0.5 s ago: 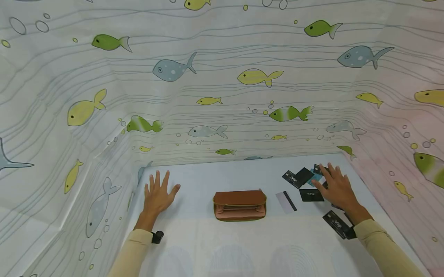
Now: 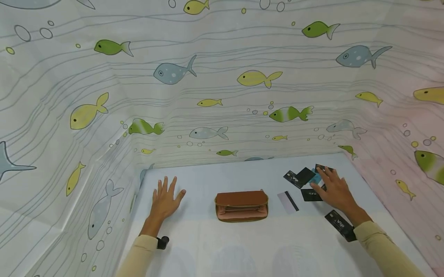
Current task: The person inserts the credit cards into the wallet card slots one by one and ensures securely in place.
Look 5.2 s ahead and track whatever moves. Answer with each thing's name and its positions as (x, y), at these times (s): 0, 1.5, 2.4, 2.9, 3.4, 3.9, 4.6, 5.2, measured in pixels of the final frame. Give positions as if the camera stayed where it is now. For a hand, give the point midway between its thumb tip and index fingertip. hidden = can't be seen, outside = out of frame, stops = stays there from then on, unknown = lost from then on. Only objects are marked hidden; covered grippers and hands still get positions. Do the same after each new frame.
brown zip-around wallet: (241, 206) (241, 206) (242, 208) (241, 203) (243, 197) (244, 194) (250, 198) (250, 196)
silver card with black stripe: (289, 202) (289, 202) (288, 199) (287, 198) (288, 197) (290, 198) (294, 194) (286, 175)
left hand: (175, 185) (215, 199) (215, 202) (213, 197) (217, 198) (219, 199) stops
right hand: (312, 176) (290, 198) (287, 203) (289, 205) (290, 203) (293, 200) (297, 196) (291, 178)

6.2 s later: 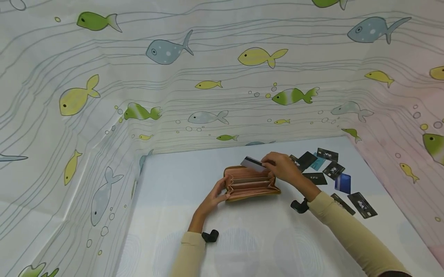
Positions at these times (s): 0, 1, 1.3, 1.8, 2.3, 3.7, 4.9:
silver card with black stripe: (254, 164) (241, 168) (238, 169) (237, 171) (237, 172) (237, 176) (239, 178)
right hand: (258, 165) (245, 168) (242, 167) (240, 168) (240, 168) (238, 174) (234, 174)

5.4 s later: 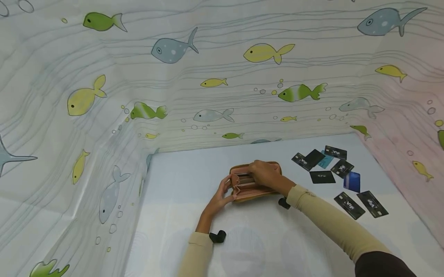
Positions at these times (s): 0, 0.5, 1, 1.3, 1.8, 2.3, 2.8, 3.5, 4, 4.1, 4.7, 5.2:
right hand: (242, 174) (248, 170) (261, 168) (273, 164) (294, 164) (330, 170) (362, 182) (379, 207) (376, 212) (376, 214) (376, 210) (382, 206)

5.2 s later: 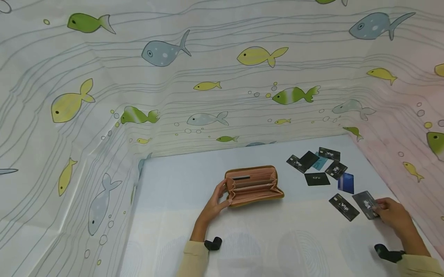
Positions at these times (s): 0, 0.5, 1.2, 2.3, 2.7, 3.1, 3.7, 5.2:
black VIP card: (367, 205) (367, 203) (359, 188) (321, 173) (308, 166) (297, 163) (278, 160) (261, 170)
right hand: (376, 207) (377, 207) (367, 194) (329, 176) (318, 170) (305, 165) (284, 162) (264, 169)

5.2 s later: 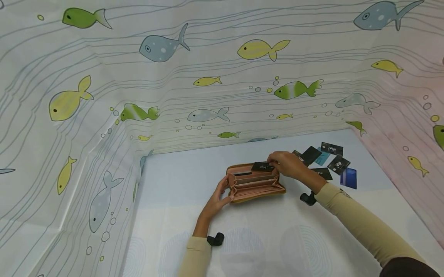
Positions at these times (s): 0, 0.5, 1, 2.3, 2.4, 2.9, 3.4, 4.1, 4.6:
right hand: (266, 165) (264, 166) (264, 166) (261, 165) (261, 166) (259, 170) stops

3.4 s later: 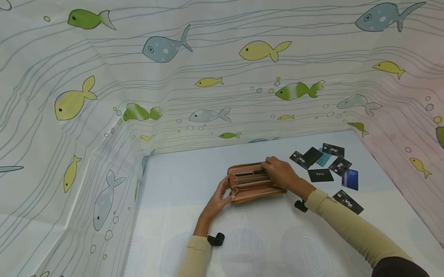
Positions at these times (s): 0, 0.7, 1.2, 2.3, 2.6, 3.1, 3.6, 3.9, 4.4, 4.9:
right hand: (260, 171) (261, 169) (261, 172) (261, 171) (261, 171) (268, 170) (305, 172) (326, 180) (349, 199) (348, 205)

